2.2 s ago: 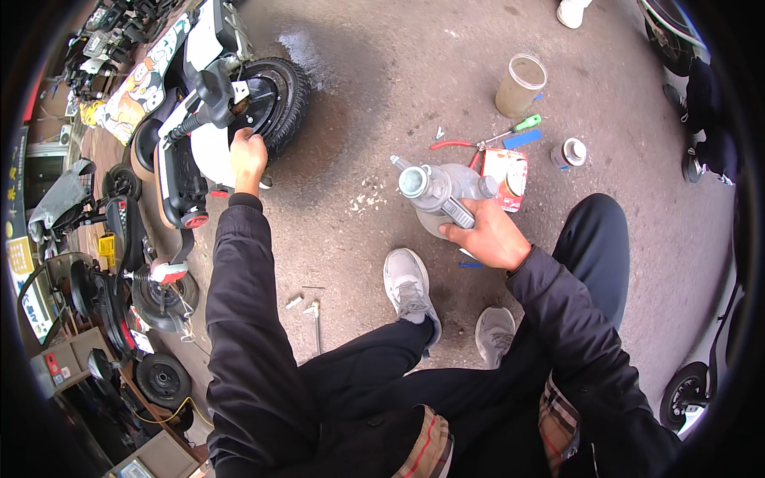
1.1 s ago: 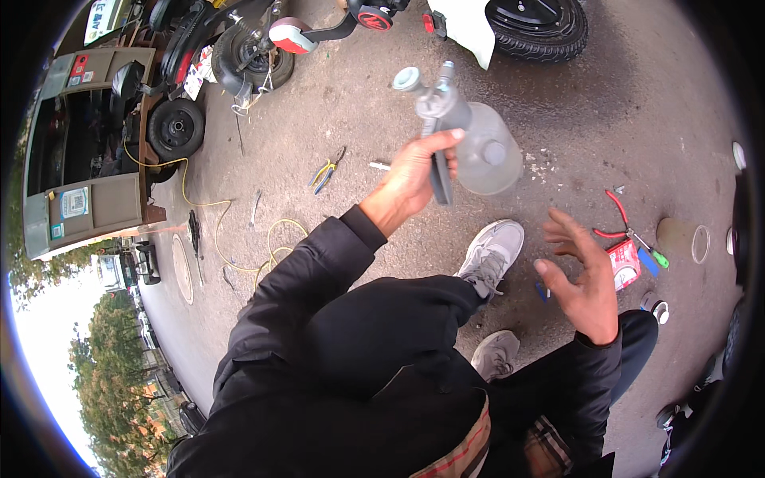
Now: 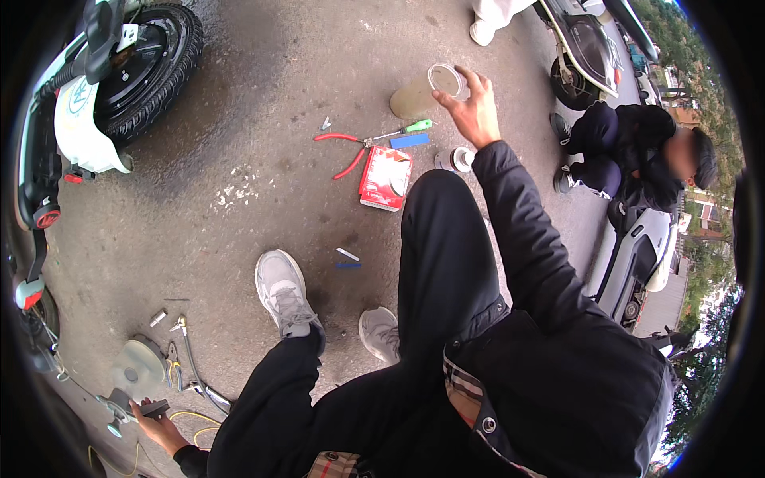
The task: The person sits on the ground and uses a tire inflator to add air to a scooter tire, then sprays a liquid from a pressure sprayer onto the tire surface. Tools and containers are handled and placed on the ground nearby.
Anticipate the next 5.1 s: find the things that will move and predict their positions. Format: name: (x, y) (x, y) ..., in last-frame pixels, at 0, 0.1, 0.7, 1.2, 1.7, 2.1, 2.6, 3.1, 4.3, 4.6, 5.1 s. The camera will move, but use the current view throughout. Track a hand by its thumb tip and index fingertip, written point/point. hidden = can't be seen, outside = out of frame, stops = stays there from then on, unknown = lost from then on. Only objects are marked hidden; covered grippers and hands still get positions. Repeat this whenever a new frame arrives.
tall translucent plastic cup: (424, 93) (425, 93) (247, 217) (221, 295) (241, 288) (238, 286) (238, 282) (238, 292) (243, 298) (249, 282) (252, 282)
green-handled screwdriver: (406, 129) (406, 129) (406, 129) (406, 129) (397, 134) (396, 141) (336, 146) (312, 134) (250, 291) (250, 269) (256, 274)
red-handled pliers: (350, 149) (350, 149) (350, 149) (350, 149) (350, 149) (350, 149) (333, 153) (313, 136) (245, 300) (248, 287) (250, 289)
flat blue strip: (409, 141) (409, 141) (409, 141) (409, 141) (409, 141) (409, 141) (409, 141) (409, 141) (409, 141) (409, 141) (398, 159)
left hand: (129, 402)/(135, 398) (140, 403)/(149, 401) (253, 286)/(188, 246) (250, 308)/(196, 276) (267, 303)/(212, 269) (267, 300)/(212, 266) (264, 297)/(210, 264) (266, 299)/(213, 263) (270, 306)/(223, 266) (268, 300)/(222, 259) (272, 297)/(225, 255)
right hand: (429, 100)/(449, 74) (433, 97)/(458, 64) (280, 236)/(231, 184) (413, 126)/(407, 116) (409, 133)/(409, 130) (404, 143)/(406, 138) (353, 163)/(338, 129) (316, 147)/(314, 111) (272, 283)/(253, 261) (391, 135)/(394, 131) (401, 154)/(406, 149)

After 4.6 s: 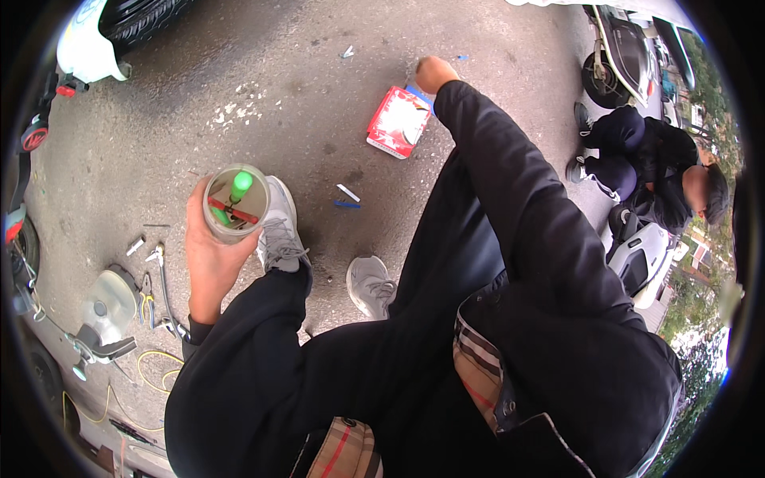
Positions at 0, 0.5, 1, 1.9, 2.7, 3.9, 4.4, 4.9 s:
tall translucent plastic cup: (235, 204) (238, 204) (251, 205) (187, 272) (155, 381) (158, 368) stops
green-handled screwdriver: (239, 188) (245, 191) (254, 194) (181, 254) (151, 402) (137, 387) stops
red-handled pliers: (233, 212) (235, 212) (257, 220) (185, 267) hidden hidden hidden hidden
flat blue strip: (421, 96) (416, 105) (260, 205) hidden hidden hidden hidden hidden
red box: (398, 122) (398, 122) (398, 122) (364, 187) (351, 201) stops
small metal can with blue-white label: (476, 118) (476, 118) (476, 118) (476, 118) (401, 64) (185, 256) (199, 236) (217, 267)
left hand: (254, 230)/(210, 178) (259, 227)/(214, 173) (267, 229)/(229, 174) (225, 276)/(179, 264) (151, 372)/(149, 387) (259, 265)/(250, 206) (273, 245)/(250, 184) (277, 286)/(272, 220)
right hand: (415, 78)/(418, 76) (421, 102)/(426, 98) (284, 193)/(273, 159) (400, 167)/(382, 142) (422, 67)/(421, 45) (207, 212)/(245, 175) (226, 223)/(256, 169) (242, 243)/(256, 192)

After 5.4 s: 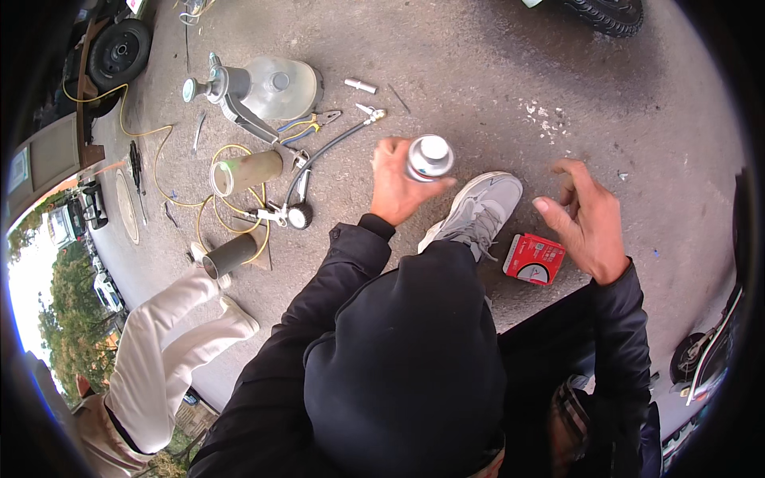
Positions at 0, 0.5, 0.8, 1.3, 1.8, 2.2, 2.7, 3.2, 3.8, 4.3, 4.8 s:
small metal can with blue-white label: (429, 159) (319, 166) (319, 166) (319, 166) (319, 166) (319, 166) (319, 166) (319, 166) hidden hidden hidden
blue cordless impact driver: hidden hidden (620, 369) (555, 329) (654, 301) (505, 141) (344, 204) (345, 176) hidden hidden hidden
left hand: (443, 184)/(415, 150) (347, 174)/(336, 180) (462, 68)/(451, 74) (649, 273)/(664, 256) (566, 204)/(559, 196) (510, 182)/(516, 157) (342, 201)/(354, 197) (341, 178)/(345, 183) (378, 151)/(377, 155) (357, 35)/(354, 42) unknown
right hand: (538, 204)/(561, 179) (541, 245)/(555, 234) (607, 267)/(616, 260) (546, 335)/(553, 346) (634, 312)/(653, 306) (519, 185)/(531, 126) (646, 207)/(655, 186) (510, 350)/(517, 362) (486, 361)/(495, 377) (465, 326)/(467, 339) (528, 336)/(524, 335)

